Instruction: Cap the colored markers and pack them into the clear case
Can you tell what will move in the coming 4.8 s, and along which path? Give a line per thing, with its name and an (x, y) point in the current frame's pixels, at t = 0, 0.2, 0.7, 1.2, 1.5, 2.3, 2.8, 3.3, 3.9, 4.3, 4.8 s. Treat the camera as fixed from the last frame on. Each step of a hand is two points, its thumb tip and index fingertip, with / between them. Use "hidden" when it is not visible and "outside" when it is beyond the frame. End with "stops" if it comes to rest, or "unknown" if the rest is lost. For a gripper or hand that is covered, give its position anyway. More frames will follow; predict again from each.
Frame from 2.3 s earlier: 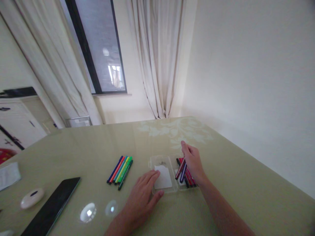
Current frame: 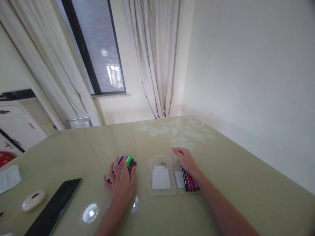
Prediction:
pink marker: hidden hidden hidden (195, 174) (195, 174) (196, 176) (196, 181) (195, 180) (198, 172) (197, 172) (161, 177)
pink marker: hidden hidden hidden hidden (191, 174) (193, 177) (192, 181) (191, 181) (194, 171) (193, 169) (158, 175)
black marker: (185, 178) (185, 176) (184, 167) (170, 176) (166, 174) (136, 172) (133, 174) stops
red marker: (188, 180) (188, 179) (188, 173) (174, 184) (162, 180) (134, 171) (125, 181) stops
dark purple marker: hidden (134, 170) (130, 178) stops
left hand: (131, 166)/(126, 159) (134, 165)/(131, 157) (154, 185)/(158, 172) (165, 197)/(163, 185) (159, 190)/(165, 175) (136, 172)/(135, 164) (160, 191)/(161, 184) (160, 191)/(159, 184) (161, 193)/(163, 188) (162, 193)/(163, 187) (158, 183)/(158, 170)
right hand: (173, 147)/(180, 157) (176, 145)/(182, 157) (186, 139)/(189, 152) (176, 146)/(176, 161) (167, 154)/(165, 169) (181, 147)/(185, 156) (180, 153)/(184, 160) (174, 154)/(186, 163) (183, 139)/(189, 154) (184, 138)/(188, 153) (157, 158)/(159, 171)

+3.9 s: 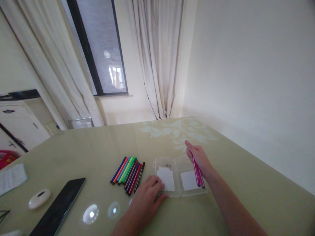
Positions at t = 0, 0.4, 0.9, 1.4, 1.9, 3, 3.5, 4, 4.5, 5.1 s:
clear plastic case: (178, 176) (177, 176) (175, 179) (184, 172) (183, 170) (197, 162) stops
pink marker: (200, 174) (199, 173) (164, 178) (146, 174) (139, 170) (139, 176) (151, 181) (147, 186) (148, 193) (152, 204)
pink marker: (197, 172) (196, 171) (161, 176) hidden hidden (134, 176) (134, 176) (134, 176) (134, 176) (138, 177)
left hand: (164, 194)/(165, 189) (165, 194)/(165, 188) (161, 184)/(161, 171) (140, 179)/(144, 168) (136, 173)/(140, 165) (138, 171)/(137, 171) (151, 177)/(152, 178) (152, 177)/(144, 179) (153, 185)/(151, 187) (136, 174)/(135, 177)
right hand: (186, 141)/(191, 156) (186, 140)/(191, 155) (160, 159)/(162, 172) (166, 160)/(166, 163) (171, 162)/(170, 158) (186, 156)/(180, 150) (155, 177)/(151, 177) (155, 176)/(149, 173) (164, 165)/(162, 168) (164, 164)/(162, 165)

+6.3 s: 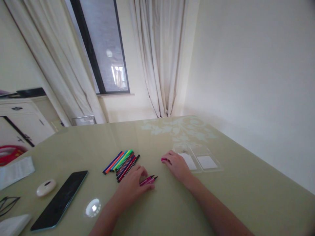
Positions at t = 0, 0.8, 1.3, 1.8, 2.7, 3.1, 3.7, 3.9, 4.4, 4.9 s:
black marker: (132, 167) (133, 166) (148, 171) (138, 170) (145, 184) stops
red marker: (127, 170) (127, 170) (127, 170) (127, 170) (133, 169) (147, 171) (134, 166) (144, 177) (146, 181) (146, 181)
dark purple marker: hidden hidden (125, 167) (125, 167) (125, 167) (125, 167) (125, 167) (125, 167) (129, 165) (148, 170)
left hand: (153, 183)/(147, 179) (134, 166)/(133, 166) (151, 172)/(152, 171) (149, 172)/(145, 166) (133, 168)/(132, 170) (149, 170)/(150, 172) (146, 166)/(140, 167) (151, 172)/(148, 171) (129, 165)/(128, 165) (150, 171)/(152, 170)
right hand: (163, 160)/(161, 161) (163, 159)/(162, 158) (153, 170)/(151, 170) (161, 157)/(159, 157) (165, 158)/(163, 160) (153, 171)/(152, 169) (166, 152)/(163, 153) (169, 153)/(166, 155) (169, 156)/(163, 154) (152, 171)/(149, 167)

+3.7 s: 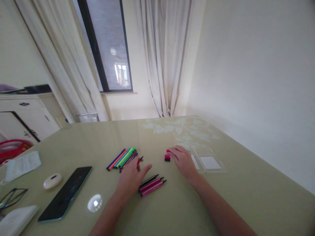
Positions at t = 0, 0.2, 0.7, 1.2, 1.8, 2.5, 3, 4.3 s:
red marker: (137, 164) (147, 175) (148, 179) stops
dark purple marker: (128, 164) (128, 164) (132, 163) (151, 168) (144, 170) (146, 177) stops
brown marker: (128, 163) (128, 163) (128, 163) (128, 163) (128, 163) (132, 163) (150, 165) (143, 175)
brown marker cap: hidden hidden hidden hidden hidden hidden (160, 163) (175, 158)
left hand: (149, 164)/(143, 165) (153, 170)/(150, 169) (132, 162)/(130, 163) (153, 169)/(155, 168) (152, 169)/(146, 167) (131, 163)/(129, 165) (150, 167)/(153, 165) (139, 161)/(136, 163)
right hand: (169, 151)/(166, 153) (172, 153)/(168, 154) (172, 155)/(166, 153) (155, 170)/(152, 165) (167, 159)/(166, 159) (170, 161)/(170, 162) (160, 165)/(158, 163) (175, 159)/(172, 160)

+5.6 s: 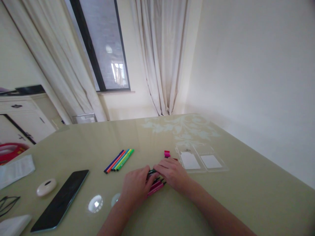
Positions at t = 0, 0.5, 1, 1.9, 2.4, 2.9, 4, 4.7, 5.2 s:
dark green marker: (149, 173) (136, 169) (139, 176) stops
bright green marker: (125, 160) (125, 160) (127, 158) (147, 160) (149, 172) (136, 171) hidden (137, 174) (137, 174)
yellow marker: (123, 159) (123, 159) (123, 159) (123, 159) (123, 159) (123, 159) (152, 163) (131, 165) (136, 171)
dark green marker cap: hidden (174, 153) (174, 159) hidden hidden (174, 159) stops
bright green marker cap: hidden hidden hidden hidden hidden (174, 149) hidden (174, 157) (174, 157)
yellow marker cap: hidden hidden hidden hidden hidden hidden (161, 162) (173, 149) (174, 152)
left hand: (155, 173)/(148, 178) (144, 164)/(140, 169) (123, 160)/(122, 157) (140, 161)/(141, 161) (155, 172)/(147, 176) (141, 163)/(138, 169) (146, 164)/(148, 165) (142, 164)/(133, 167) (122, 161)/(119, 159)
right hand: (156, 172)/(154, 171) (173, 153)/(171, 154) (177, 161)/(175, 160) (162, 162)/(160, 152) (156, 172)/(155, 171) (176, 150)/(173, 150) (160, 164)/(158, 160) (173, 149)/(171, 150) (176, 152)/(173, 153)

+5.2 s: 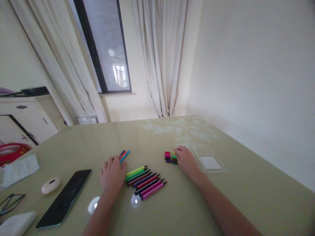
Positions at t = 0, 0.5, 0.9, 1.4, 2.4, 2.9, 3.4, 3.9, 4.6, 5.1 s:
clear plastic case: (200, 159) (200, 159) (208, 161) stops
light blue marker: (123, 159) (124, 160) (125, 161) (152, 164) (132, 163) (135, 168) stops
orange marker: (121, 157) (121, 157) (121, 157) (121, 157) (121, 157) (123, 159) (131, 157) (152, 170) (130, 162) (131, 168)
light blue marker cap: hidden hidden hidden (160, 163) (168, 162) stops
orange marker cap: hidden hidden hidden hidden hidden hidden hidden hidden (174, 152) (174, 164)
left hand: (124, 161)/(120, 159) (121, 163)/(120, 161) (121, 163)/(119, 164) (147, 164)/(148, 165) (138, 162)/(134, 164) (131, 161)/(131, 163) (128, 158)/(130, 157) (155, 172)/(154, 171) (140, 161)/(134, 163) (118, 160)/(115, 157)
right hand: (176, 153)/(173, 154) (175, 153)/(173, 155) (186, 153)/(181, 152) (159, 165)/(157, 162) (169, 163)/(169, 163) (169, 161)/(168, 162) (167, 154)/(166, 152) (156, 170)/(155, 169) (173, 152)/(171, 153) (176, 165)/(176, 165)

